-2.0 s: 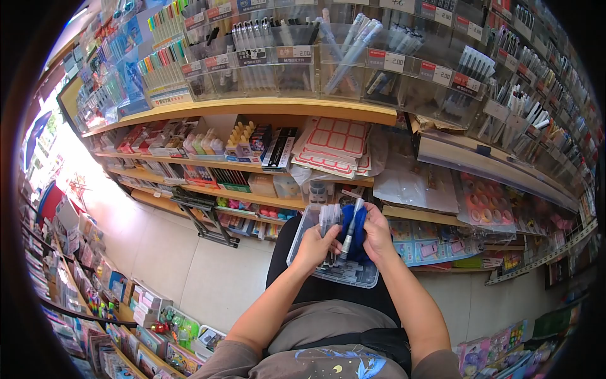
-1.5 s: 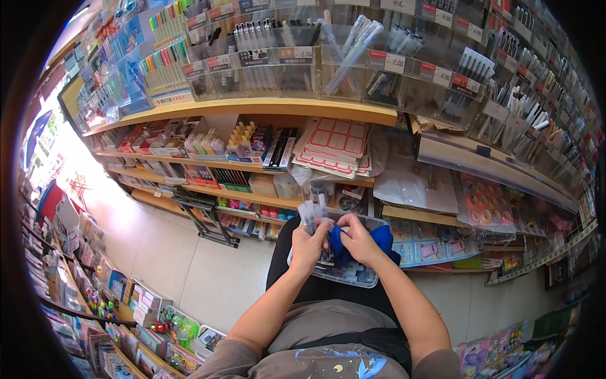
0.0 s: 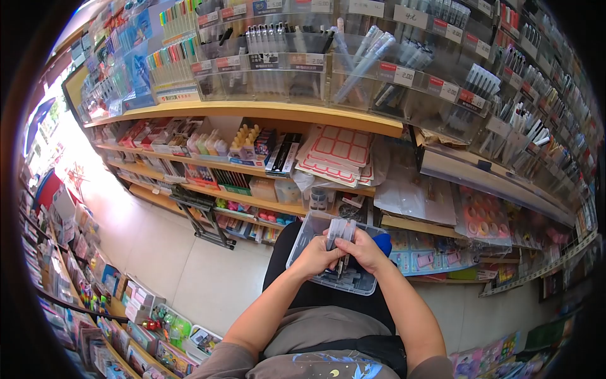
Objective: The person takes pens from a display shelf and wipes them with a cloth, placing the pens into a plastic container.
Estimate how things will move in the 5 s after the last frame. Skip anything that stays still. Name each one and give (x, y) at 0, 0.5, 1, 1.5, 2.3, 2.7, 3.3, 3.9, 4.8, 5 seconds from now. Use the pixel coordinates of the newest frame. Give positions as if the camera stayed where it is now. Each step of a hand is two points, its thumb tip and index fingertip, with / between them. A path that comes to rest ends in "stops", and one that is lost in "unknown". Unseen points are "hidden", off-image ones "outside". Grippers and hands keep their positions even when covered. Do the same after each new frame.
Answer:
blue cloth: (382, 244) (382, 244) (382, 244) (382, 244) (382, 244) (382, 244) (382, 244) (344, 243) (355, 245) (355, 241)
bunch of white-capped pens: (340, 242) (342, 243) (370, 230) (506, 51) (444, 45) (438, 56) hidden hidden hidden hidden
small bunch of white-capped pens: hidden hidden (338, 244) (343, 246) (344, 248) (343, 247) (318, 234) (317, 235) (342, 245) (345, 245)
left hand: (347, 249)/(341, 256) (345, 249)/(344, 256) (347, 252)/(344, 262) (350, 254)/(347, 263) (351, 256)/(349, 265) (350, 256)/(349, 265) (328, 232)/(336, 241) (325, 232)/(328, 226) (345, 251)/(344, 250) (347, 250)/(346, 251)
right hand: (337, 240)/(330, 232) (340, 239)/(337, 245) (371, 213)/(364, 218) (516, 27)/(504, 31) (434, 35)/(439, 42) (426, 44)/(443, 48) (420, 77)/(426, 75) (346, 226)/(350, 220) (358, 222)/(353, 221) (361, 221)/(354, 222)

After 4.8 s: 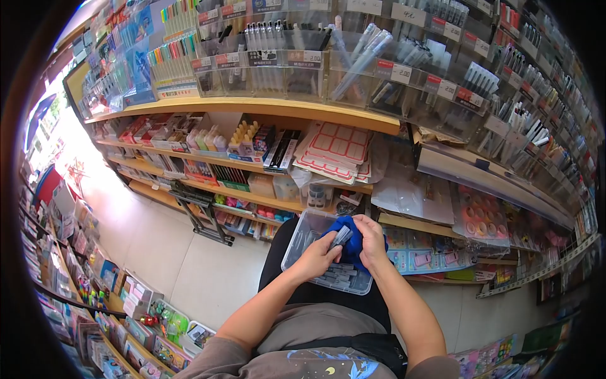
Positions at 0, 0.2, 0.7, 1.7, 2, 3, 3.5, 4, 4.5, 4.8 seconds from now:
blue cloth: (351, 242) (352, 238) (345, 241) (338, 234) (334, 236) (341, 239) (332, 257) (356, 230) stops
small bunch of white-capped pens: (338, 242) (341, 241) (338, 244) (335, 237) (333, 241) (353, 210) (298, 224) (306, 224) (336, 261) (337, 270)
left hand: (341, 248)/(341, 247) (343, 247)/(342, 247) (340, 248)/(338, 248) (342, 241)/(340, 250) (342, 246)/(340, 257) (331, 230)/(331, 228) (290, 209)/(298, 212) (315, 218)/(319, 223) (327, 275)/(336, 259) (327, 273)/(330, 270)
right hand: (354, 219)/(350, 218) (357, 218)/(350, 219) (346, 225)/(342, 220) (345, 223)/(340, 216) (336, 236)/(332, 224) (344, 223)/(340, 217) (328, 250)/(319, 243) (373, 211)/(369, 207) (371, 216)/(370, 213) (370, 218)/(367, 216)

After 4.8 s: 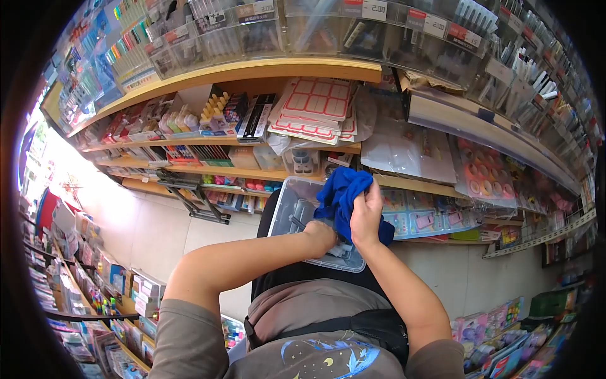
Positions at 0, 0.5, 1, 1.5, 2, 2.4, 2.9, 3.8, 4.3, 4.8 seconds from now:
blue cloth: (343, 199) (347, 197) (345, 192) (344, 205) (342, 209) (335, 209) (337, 207) (335, 212) (325, 226) (330, 227)
small bunch of white-capped pens: (331, 242) (337, 243) (323, 218) (315, 206) (313, 207) (312, 207) (314, 212) (336, 197) (314, 210) (272, 168)
left hand: (320, 246)/(324, 242) (327, 249)/(330, 240) (330, 233)/(326, 233) (330, 216)/(326, 219) (327, 210)/(324, 215) (328, 216)/(323, 219) (330, 219)/(323, 223) (329, 205)/(325, 210) (316, 184)/(316, 184) (253, 142)/(259, 147)
right hand: (358, 182)/(354, 180) (366, 177)/(362, 174) (371, 170)/(355, 165) (346, 183)/(344, 181) (351, 178)/(332, 183) (325, 196)/(328, 181) (339, 186)/(339, 186) (340, 183)/(338, 176) (314, 211)/(306, 205) (316, 210)/(310, 202)

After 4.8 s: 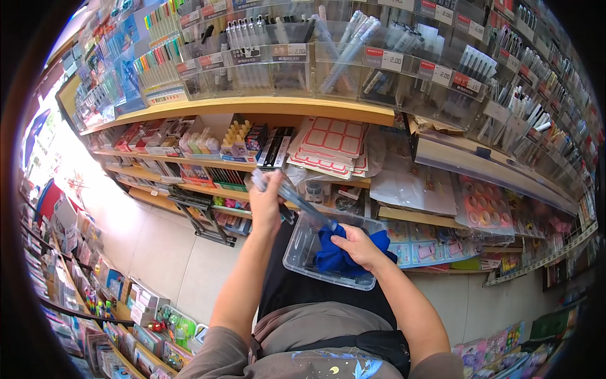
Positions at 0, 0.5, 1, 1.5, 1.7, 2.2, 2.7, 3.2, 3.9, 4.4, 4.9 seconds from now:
blue cloth: (341, 253) (378, 247) (378, 247) (378, 247) (378, 247) (364, 257) stops
small bunch of white-capped pens: (293, 197) (325, 217) (325, 223) (341, 235) (343, 237) (399, 204) (463, 120) (477, 6) (433, 31) hidden hidden
left hand: (278, 172)/(282, 177) (322, 188)/(321, 196) (338, 218)/(334, 221) (344, 245)/(345, 249) (347, 250)/(346, 253) (353, 255)/(349, 252) (353, 263)/(348, 260) (352, 266)/(347, 262) (352, 270)/(348, 264) stops
right hand: (330, 237)/(324, 230) (347, 215)/(337, 220) (325, 235)/(330, 238) (326, 234)/(336, 223) (331, 231)/(336, 231) (415, 176)/(416, 186) (497, 77)/(492, 92) outside (424, 17)/(440, 24) (448, 28)/(449, 24) (445, 39)/(450, 36)

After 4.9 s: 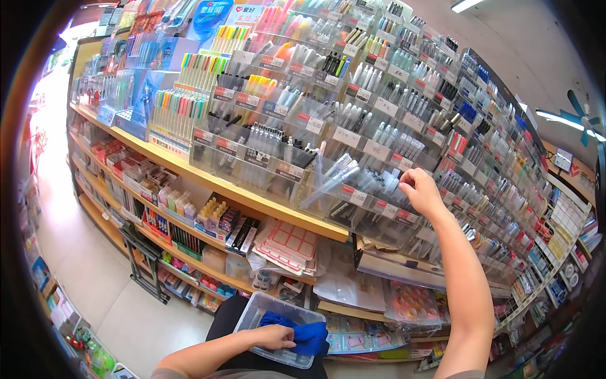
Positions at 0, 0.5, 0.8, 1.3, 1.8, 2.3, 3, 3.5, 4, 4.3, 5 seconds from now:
right hand: (400, 186)/(404, 184) (416, 167)/(416, 166) (408, 177)/(406, 170) (407, 176)/(406, 169) (407, 185)/(409, 180) (406, 191)/(408, 187) (411, 180)/(412, 174) (409, 182)/(409, 174) (409, 177)/(408, 168) (409, 177)/(409, 170) (404, 184)/(403, 180)

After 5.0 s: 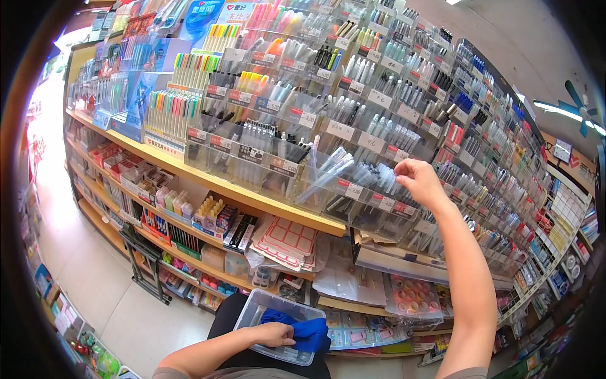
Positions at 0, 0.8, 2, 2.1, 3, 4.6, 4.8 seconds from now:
right hand: (400, 176)/(399, 172) (408, 167)/(410, 167) (405, 168)/(407, 168) (405, 168)/(407, 168) (389, 172)/(394, 171) (387, 173)/(391, 171) (394, 160)/(395, 159)

